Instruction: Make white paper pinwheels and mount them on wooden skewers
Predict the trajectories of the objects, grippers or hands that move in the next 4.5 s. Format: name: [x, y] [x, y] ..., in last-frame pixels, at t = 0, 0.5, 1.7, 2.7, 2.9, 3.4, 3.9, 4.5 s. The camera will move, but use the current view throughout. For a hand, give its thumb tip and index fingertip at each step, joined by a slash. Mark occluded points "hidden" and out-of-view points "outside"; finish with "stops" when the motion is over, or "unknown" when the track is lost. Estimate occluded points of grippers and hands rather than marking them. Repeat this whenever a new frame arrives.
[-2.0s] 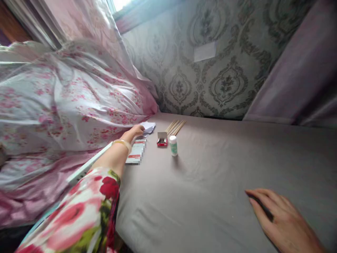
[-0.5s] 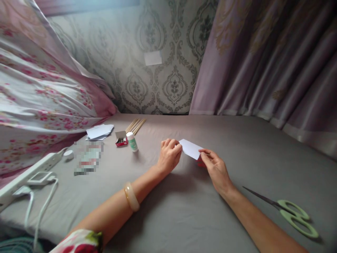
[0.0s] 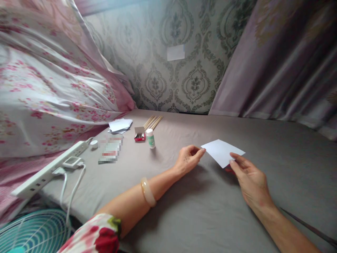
white paper square: [222, 152] [205, 146] [198, 138] [206, 131] [202, 130] [206, 132] stops
green-handled scissors: [312, 228] hidden [333, 243] [231, 156] [231, 158] [221, 165] stops
left hand: [204, 150]/[203, 155] [203, 150]/[200, 149] [201, 147]/[195, 146] [209, 140]/[202, 143] [205, 139]/[199, 141] [208, 140]/[202, 141] [210, 142]/[205, 143] [210, 142]/[206, 142]
right hand: [228, 159]/[229, 154] [235, 172]/[233, 166] outside [220, 157]/[224, 167] [218, 160]/[218, 168] [214, 164]/[214, 181] [213, 167]/[213, 182] [210, 169]/[217, 183]

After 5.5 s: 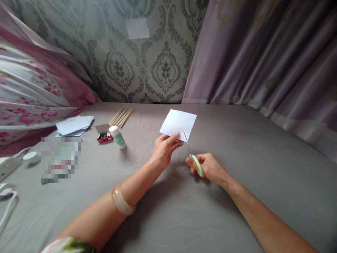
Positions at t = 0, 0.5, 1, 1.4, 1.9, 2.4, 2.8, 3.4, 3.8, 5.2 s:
white paper square: [179, 124] [177, 124] [178, 123] [178, 124] [183, 127] [182, 126] [182, 127] [177, 129] [165, 124] [175, 126]
left hand: [181, 134]/[178, 136] [180, 134]/[177, 135] [180, 134]/[176, 136] [183, 136]/[178, 136] [186, 139]/[182, 139] [185, 139]/[181, 140] [184, 139]/[180, 141] [176, 134]/[174, 136] [167, 131]/[163, 134] [174, 134]/[169, 138]
right hand: [183, 163]/[191, 172] [182, 160]/[190, 171] [181, 157]/[191, 170] [180, 158]/[191, 170] [180, 157]/[190, 168] [182, 156]/[190, 168] [182, 156]/[190, 169] [182, 160]/[187, 172] [178, 157]/[183, 171] [180, 159]/[185, 173]

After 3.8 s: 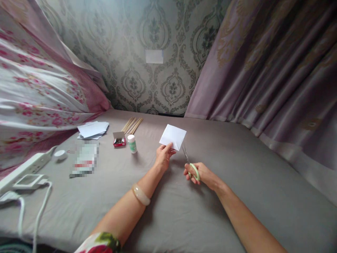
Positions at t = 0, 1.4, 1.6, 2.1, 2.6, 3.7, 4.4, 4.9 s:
white paper square: [173, 136] [181, 139] [182, 141] [182, 139] [182, 140] [189, 149] [195, 147] [195, 146]
green-handled scissors: [190, 163] [190, 165] [191, 164] [191, 164] [191, 164] [213, 152] stops
left hand: [174, 143]/[171, 145] [180, 146]/[175, 148] [181, 146]/[177, 149] [183, 146]/[178, 150] [183, 147]/[178, 150] [182, 154]/[182, 151] [184, 148]/[183, 149] [194, 157]/[191, 156]
right hand: [183, 164]/[185, 176] [185, 166]/[187, 178] [185, 166]/[187, 177] [184, 165]/[188, 176] [183, 165]/[188, 176] [206, 152]/[203, 160] [202, 154]/[206, 161] [201, 153]/[202, 158]

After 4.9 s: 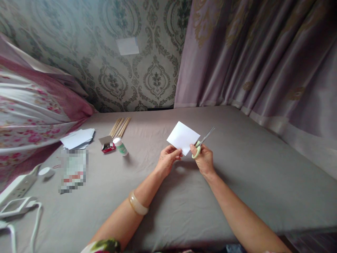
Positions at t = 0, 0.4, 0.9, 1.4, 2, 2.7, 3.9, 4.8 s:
white paper square: [183, 138] [166, 130] [167, 131] [166, 131] [167, 132] [172, 126] [173, 132] [173, 133]
green-handled scissors: [200, 143] [183, 155] [180, 159] [180, 159] [179, 158] [184, 154] stops
left hand: [183, 150]/[181, 149] [170, 143]/[166, 145] [170, 143]/[168, 143] [170, 143]/[168, 144] [171, 143]/[169, 145] [176, 138]/[173, 139] [177, 143]/[175, 143] [177, 143]/[175, 143]
right hand: [190, 144]/[192, 148] [179, 155]/[180, 166] [173, 163]/[180, 174] [173, 162]/[180, 173] [173, 161]/[181, 171] [177, 157]/[184, 167] stops

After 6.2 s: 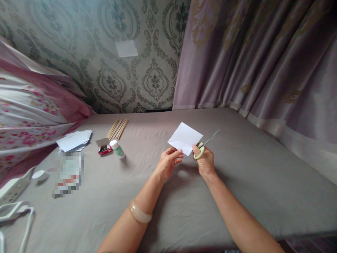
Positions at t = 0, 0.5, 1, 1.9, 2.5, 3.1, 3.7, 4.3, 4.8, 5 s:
white paper square: [185, 138] [176, 138] [164, 135] [165, 134] [164, 134] [165, 135] [168, 133] stops
green-handled scissors: [203, 145] [199, 146] [179, 163] [179, 161] [179, 160] [179, 160] [181, 159] stops
left hand: [183, 151]/[180, 151] [180, 149]/[177, 148] [170, 144]/[167, 144] [170, 144]/[167, 144] [170, 144]/[167, 144] [170, 144]/[167, 142] [174, 146]/[170, 143] stops
right hand: [193, 146]/[196, 150] [190, 145]/[190, 151] [171, 166]/[177, 176] [171, 164]/[181, 175] [172, 163]/[181, 174] [173, 163]/[181, 173] [174, 162]/[182, 171] stops

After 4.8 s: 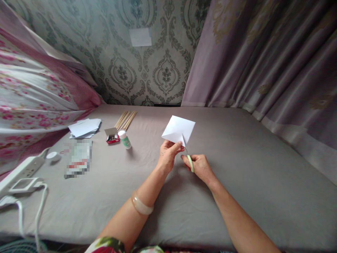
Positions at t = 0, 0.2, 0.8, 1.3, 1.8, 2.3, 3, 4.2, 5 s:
white paper square: [179, 130] [178, 131] [178, 131] [179, 131] [179, 129] [178, 129] [178, 134] [187, 141] [176, 128]
green-handled scissors: [188, 155] [188, 155] [188, 155] [189, 154] [188, 155] [187, 156] [205, 145] [207, 144] [193, 153]
left hand: [183, 143]/[179, 139] [183, 143]/[179, 140] [183, 143]/[178, 141] [182, 143]/[178, 142] [181, 142]/[178, 139] [181, 142]/[177, 139] [172, 140]/[171, 140] [178, 138]/[179, 142] [179, 140]/[175, 137]
right hand: [180, 157]/[188, 168] [180, 157]/[189, 168] [180, 157]/[188, 168] [181, 157]/[185, 168] [179, 157]/[185, 168] [179, 158]/[185, 169] [197, 144]/[195, 152] [197, 146]/[198, 151] [187, 151]/[187, 164]

